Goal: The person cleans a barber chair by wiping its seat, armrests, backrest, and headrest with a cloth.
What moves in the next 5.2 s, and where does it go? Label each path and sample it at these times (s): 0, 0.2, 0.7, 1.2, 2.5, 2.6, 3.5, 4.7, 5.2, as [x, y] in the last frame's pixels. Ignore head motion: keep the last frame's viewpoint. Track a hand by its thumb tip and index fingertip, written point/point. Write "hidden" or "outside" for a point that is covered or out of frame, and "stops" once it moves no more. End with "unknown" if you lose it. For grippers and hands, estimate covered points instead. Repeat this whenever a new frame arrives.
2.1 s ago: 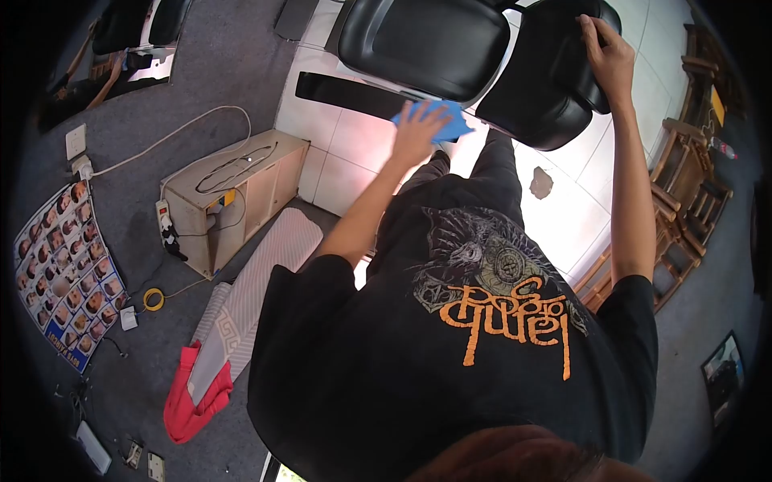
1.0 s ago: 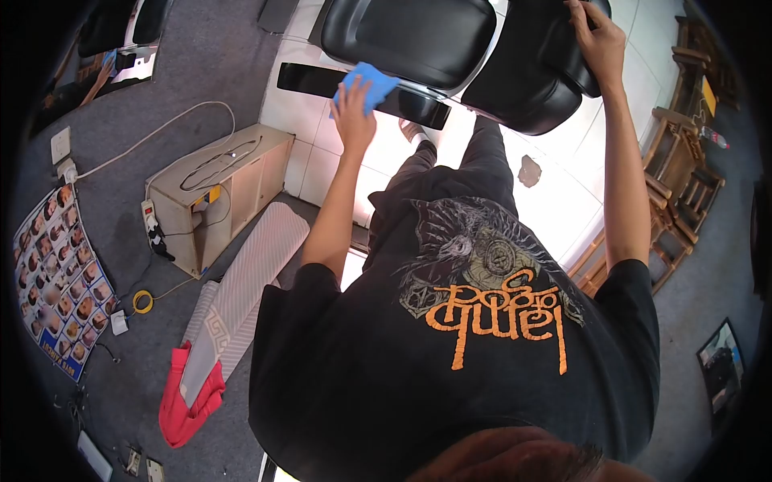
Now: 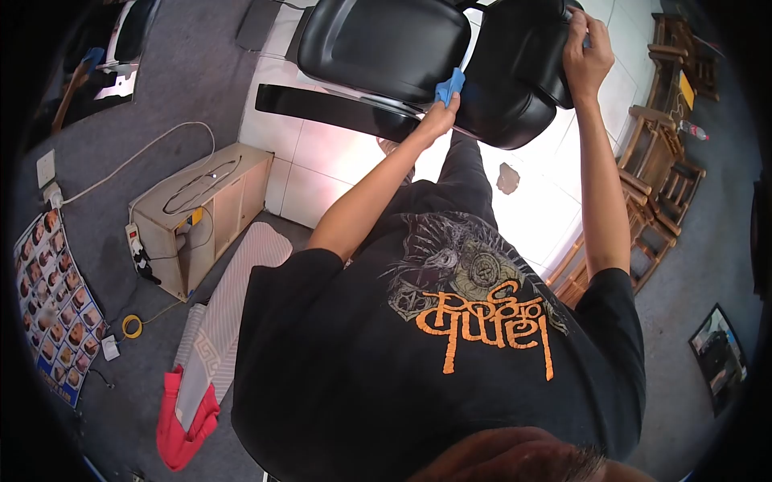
blue cleaning cloth: [450, 86] [477, 92] [493, 36] [520, 30] [463, 51] [453, 73] [441, 88] [566, 3] [588, 1]
left hand: [455, 92]/[448, 110] [484, 105]/[478, 118] [507, 36]/[494, 45] [536, 40]/[524, 47] [475, 49]/[460, 67] [464, 64]/[450, 83] [447, 80]/[452, 100] [580, 23]/[553, 10] [603, 30]/[584, 6]
right hand: [576, 16]/[569, 11] [582, 17]/[571, 8] [577, 14]/[560, 6] [593, 21]/[565, 22] outside outside outside outside [595, 34]/[568, 22]

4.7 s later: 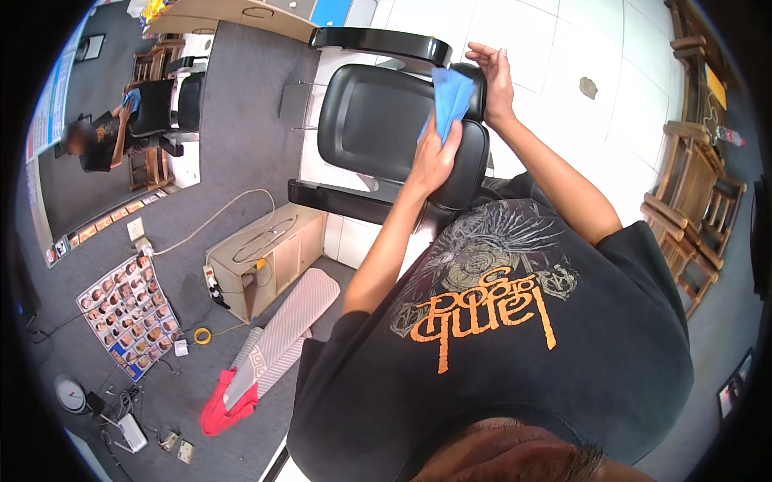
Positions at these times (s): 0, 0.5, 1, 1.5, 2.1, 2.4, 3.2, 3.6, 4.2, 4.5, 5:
blue cleaning cloth: [450, 99] [472, 83] [455, 144] [451, 124] [477, 77] [519, 53] [444, 126] [431, 191] [440, 130] [413, 222] [494, 251]
left hand: [455, 123]/[448, 107] [489, 113]/[475, 87] [476, 179]/[459, 147] [490, 133]/[473, 120] [502, 123]/[483, 92] [500, 196]/[488, 149] [393, 203]/[378, 189] [398, 199]/[389, 184] [362, 264]/[358, 254] [352, 268]/[349, 258] [363, 252]/[359, 240]
right hand: [504, 51]/[468, 47] [533, 90]/[506, 87] [541, 75]/[518, 71] [514, 66]/[495, 65] [516, 85]/[481, 78] [556, 52]/[519, 41] [476, 159]/[447, 138] [443, 227]/[417, 211] [457, 148]/[448, 127] [418, 247]/[407, 234] [518, 253]/[504, 239]

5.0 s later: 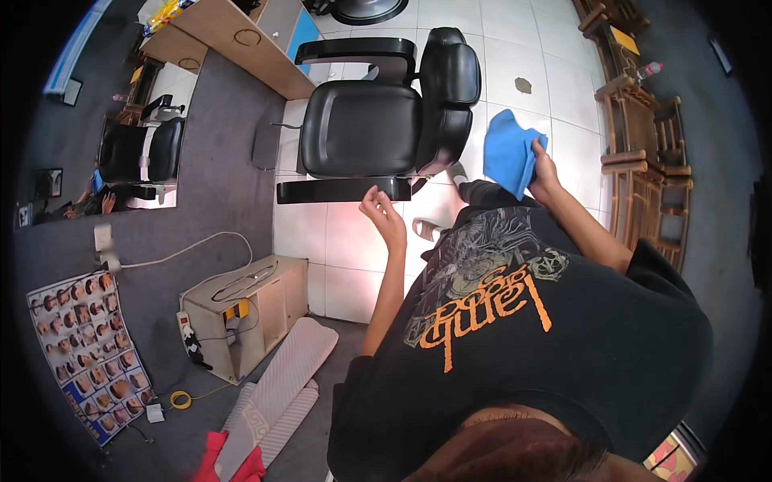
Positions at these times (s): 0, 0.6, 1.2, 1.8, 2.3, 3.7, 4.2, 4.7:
blue cleaning cloth: [510, 153] [477, 97] [462, 118] [464, 100] [471, 126] [467, 127] [475, 115] [478, 113]
left hand: [383, 194]/[375, 188] [466, 96]/[450, 84] [465, 88]/[449, 84] [461, 90]/[448, 87] stops
right hand: [531, 137]/[514, 143] [495, 81]/[473, 84] [462, 93]/[454, 108] [466, 105]/[463, 100] [466, 98]/[461, 119] [459, 100]/[459, 117] [465, 99]/[463, 112] [469, 98]/[468, 114]

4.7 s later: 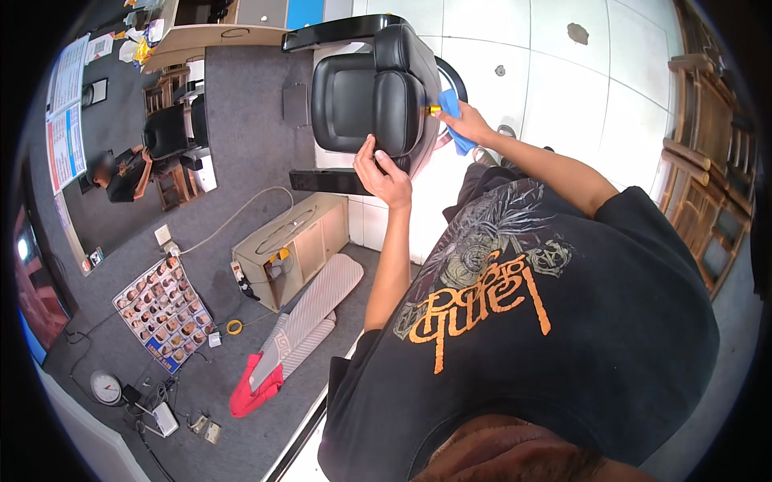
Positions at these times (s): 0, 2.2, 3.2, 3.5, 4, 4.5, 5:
blue cleaning cloth: [455, 120] [454, 119] [422, 55] [453, 135] [465, 118] [381, 38] [377, 55]
left hand: [378, 151]/[373, 139] [379, 150]/[374, 140] [418, 142]/[369, 125] stops
right hand: [436, 110]/[448, 116] [435, 106]/[443, 114] [420, 61]/[425, 54] [437, 105]/[444, 122] [456, 95]/[457, 110] [391, 54]/[385, 37] [386, 70]/[374, 58]

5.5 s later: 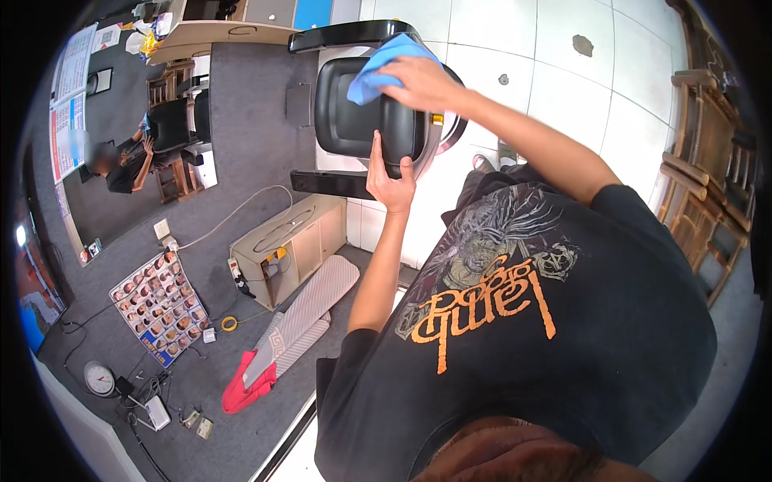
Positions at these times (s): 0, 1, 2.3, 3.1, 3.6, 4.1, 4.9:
blue cleaning cloth: [386, 66] [369, 42] [383, 27] [374, 99] [379, 136] [460, 135] [443, 40]
left hand: [411, 152]/[378, 134] [391, 153]/[373, 136] [380, 155]/[370, 145] [401, 175]/[371, 165] [411, 179]/[368, 165] [388, 176]/[372, 165] [375, 189]/[370, 177]
right hand: [386, 80]/[377, 70] [374, 49]/[383, 45] [379, 42]/[385, 29] [379, 117]/[376, 99] [397, 160]/[374, 151] [471, 132]/[467, 128] [420, 21]/[415, 24]

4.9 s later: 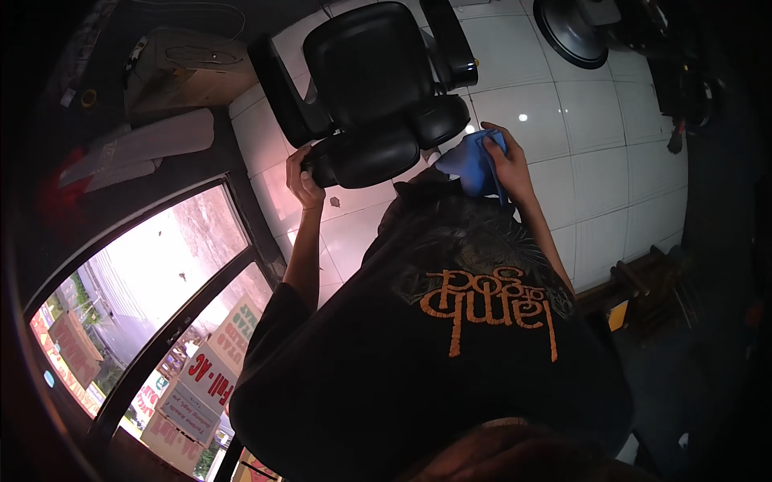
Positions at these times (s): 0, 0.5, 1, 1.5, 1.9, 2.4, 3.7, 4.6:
blue cleaning cloth: [474, 163] [411, 122] [424, 114] [429, 121] [428, 130] [430, 130] [428, 128] [423, 117]
left hand: [303, 171]/[309, 148] [292, 179]/[294, 158] [387, 164]/[386, 157] [397, 154]/[390, 151] [391, 160]/[388, 158] [384, 166]/[391, 160] [381, 167]/[391, 159] [362, 184]/[359, 164]
right hand: [487, 139]/[482, 128] [376, 109]/[386, 105] [416, 155]/[369, 125] [418, 154]/[372, 122] [416, 156]/[372, 126] [414, 153]/[372, 125] [415, 153]/[374, 123] [366, 128]/[385, 128]

